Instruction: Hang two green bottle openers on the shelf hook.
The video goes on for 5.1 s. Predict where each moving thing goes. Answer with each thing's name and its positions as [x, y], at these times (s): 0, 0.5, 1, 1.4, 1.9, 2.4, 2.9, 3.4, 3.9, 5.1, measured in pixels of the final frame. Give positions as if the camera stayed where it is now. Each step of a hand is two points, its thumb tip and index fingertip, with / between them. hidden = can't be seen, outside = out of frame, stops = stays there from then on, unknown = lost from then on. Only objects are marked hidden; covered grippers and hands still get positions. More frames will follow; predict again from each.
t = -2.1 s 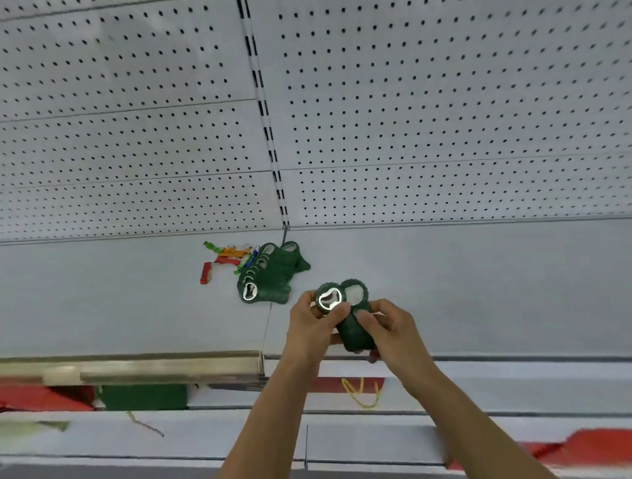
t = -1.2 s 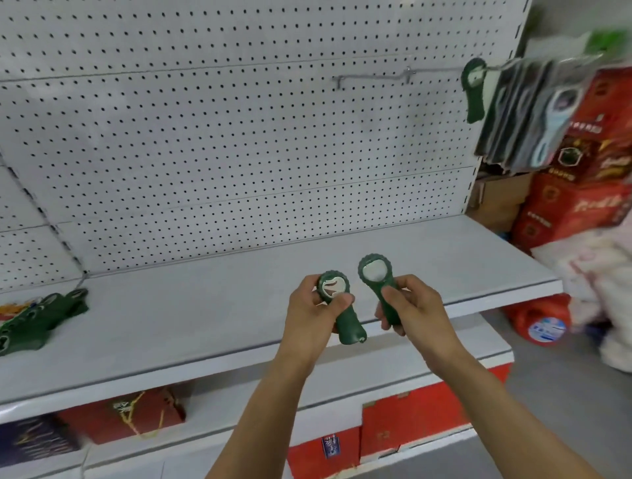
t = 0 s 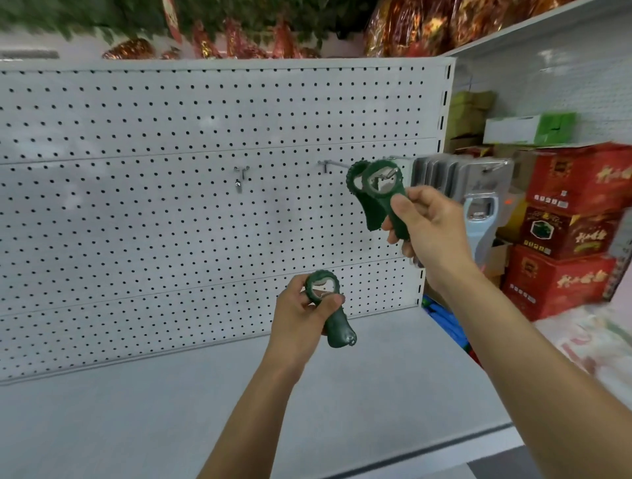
green bottle opener: [389, 197] [370, 191] [370, 189] [370, 189] [370, 189] hidden hidden hidden hidden hidden
green bottle opener: [331, 308] [324, 297] [326, 289] [355, 251] [394, 196] [366, 196] stops
left hand: [340, 297]/[329, 279] [333, 284]/[318, 268] [335, 275]/[320, 260] [359, 251]/[349, 240] [360, 305]/[356, 289] [344, 315]/[338, 300] [343, 395]/[327, 370] outside outside outside
right hand: [398, 196]/[393, 201] [373, 192]/[369, 194] [376, 223]/[380, 224] [378, 269]/[374, 277] [411, 217]/[407, 223] [383, 214]/[378, 217] [375, 370]/[366, 358] outside outside outside

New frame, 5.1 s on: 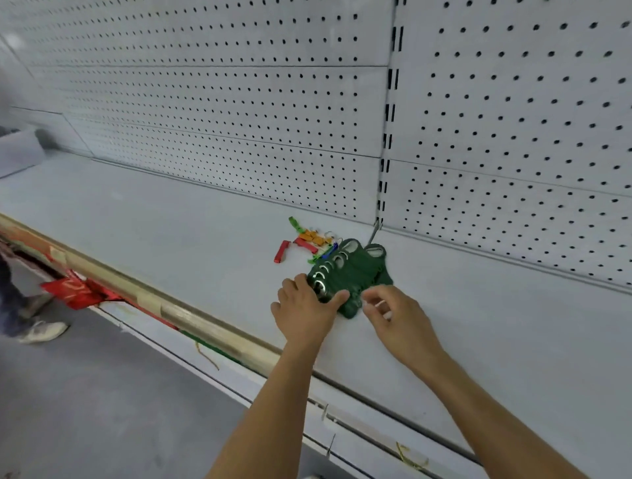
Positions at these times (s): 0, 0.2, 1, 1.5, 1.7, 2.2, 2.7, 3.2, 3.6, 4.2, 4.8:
green bottle opener: [342, 290] [327, 287] [331, 296] [518, 421] outside hidden hidden hidden hidden hidden hidden
green bottle opener: [334, 299] [312, 301] [288, 299] [434, 405] outside hidden hidden hidden hidden hidden hidden
left hand: [345, 288]/[306, 279] [327, 296]/[296, 271] [300, 296]/[289, 260] [459, 412]/[449, 375] outside unknown
right hand: [365, 303]/[360, 296] [343, 288]/[339, 282] [328, 304]/[333, 301] [514, 436]/[512, 448] outside unknown

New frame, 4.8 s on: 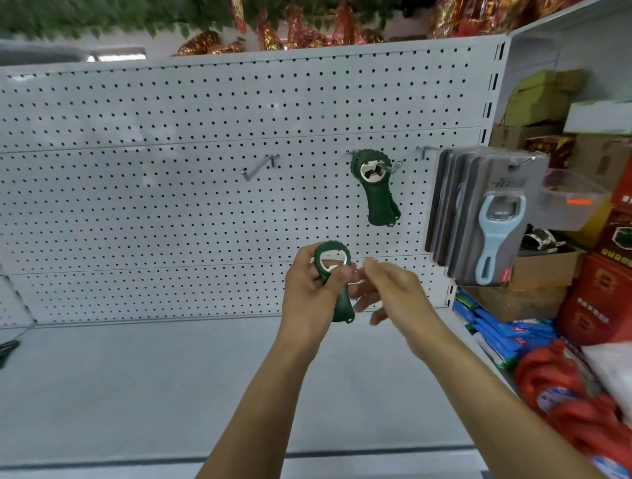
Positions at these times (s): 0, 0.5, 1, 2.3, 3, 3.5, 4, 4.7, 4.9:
green bottle opener: [337, 281] [371, 236] [388, 193] hidden hidden hidden hidden hidden hidden
left hand: [346, 267]/[338, 248] [359, 278]/[352, 262] [350, 320]/[345, 300] outside/[133, 478] outside outside outside outside outside
right hand: [367, 259]/[354, 279] [389, 260]/[383, 267] [406, 215]/[400, 223] outside/[175, 468] outside outside outside outside outside

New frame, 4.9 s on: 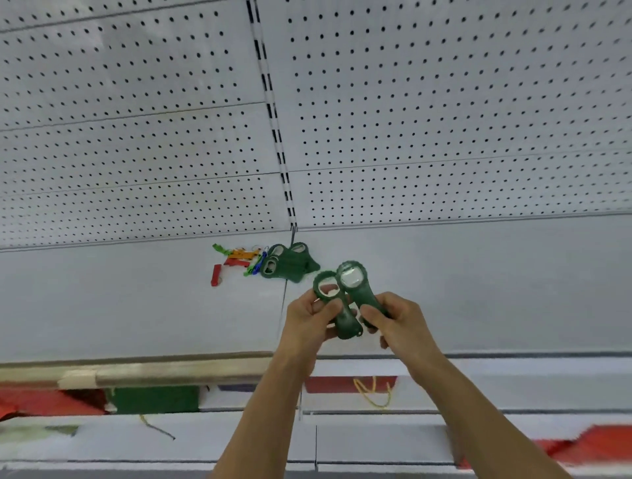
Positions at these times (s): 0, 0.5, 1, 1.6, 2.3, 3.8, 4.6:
green bottle opener: [360, 292] outside outside outside outside outside hidden
green bottle opener: [338, 304] outside outside outside outside outside outside
left hand: [339, 305]/[344, 290] outside outside outside outside outside outside
right hand: [363, 308]/[364, 311] outside outside outside outside outside outside

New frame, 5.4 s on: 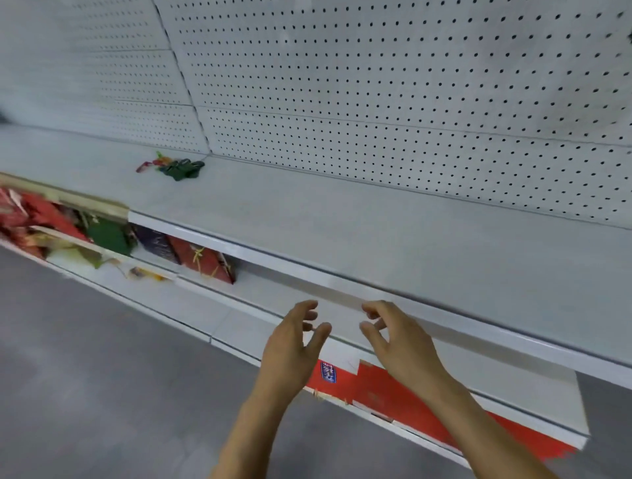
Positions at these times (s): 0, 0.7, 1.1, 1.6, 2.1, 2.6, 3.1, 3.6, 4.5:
green bottle opener: hidden hidden hidden hidden [179, 166] [175, 173] [172, 171] [226, 235] [485, 239]
green bottle opener: hidden hidden hidden [171, 169] [170, 176] [149, 179] [153, 177] [198, 238] [421, 251]
left hand: [330, 322]/[317, 301] [123, 237]/[126, 228] [135, 194]/[138, 190] [166, 161]/[162, 163] [173, 173]/[170, 163] [152, 173]/[156, 167] [160, 171]/[162, 162] [208, 232]/[212, 218] [438, 245]/[442, 226]
right hand: [362, 320]/[361, 304] [171, 240]/[172, 234] [168, 187]/[170, 185] [182, 163]/[183, 162] [177, 168]/[188, 163] [175, 175]/[180, 180] [171, 179]/[168, 185] [223, 250]/[221, 260] [485, 262]/[472, 266]

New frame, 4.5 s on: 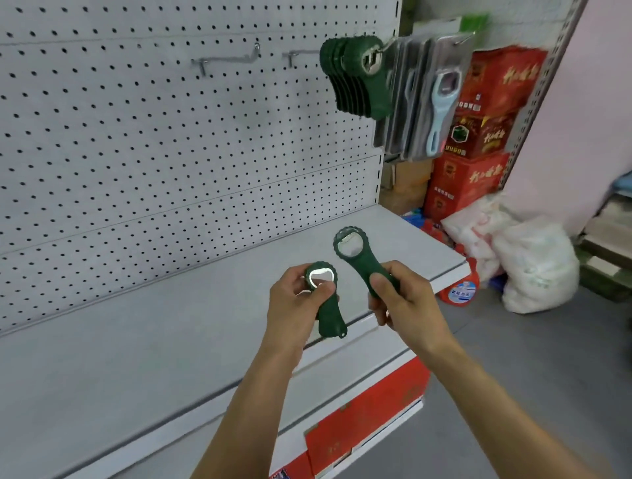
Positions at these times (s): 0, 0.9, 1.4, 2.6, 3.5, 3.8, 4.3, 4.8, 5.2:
green bottle opener: [364, 261] [408, 66] [398, 77] hidden hidden hidden hidden hidden hidden
green bottle opener: [326, 298] [355, 231] [349, 227] [375, 80] [352, 92] [346, 88] [346, 88] hidden hidden
left hand: [333, 285]/[323, 269] [367, 213]/[354, 198] [365, 208]/[352, 191] [376, 222]/[368, 203] [372, 255]/[361, 239] [372, 271]/[352, 260] [279, 414]/[246, 404] outside outside
right hand: [376, 276]/[369, 284] [417, 83]/[412, 89] [407, 92]/[407, 99] [423, 100]/[423, 107] [403, 110]/[400, 114] [397, 177]/[392, 178] [302, 389]/[286, 375] outside outside

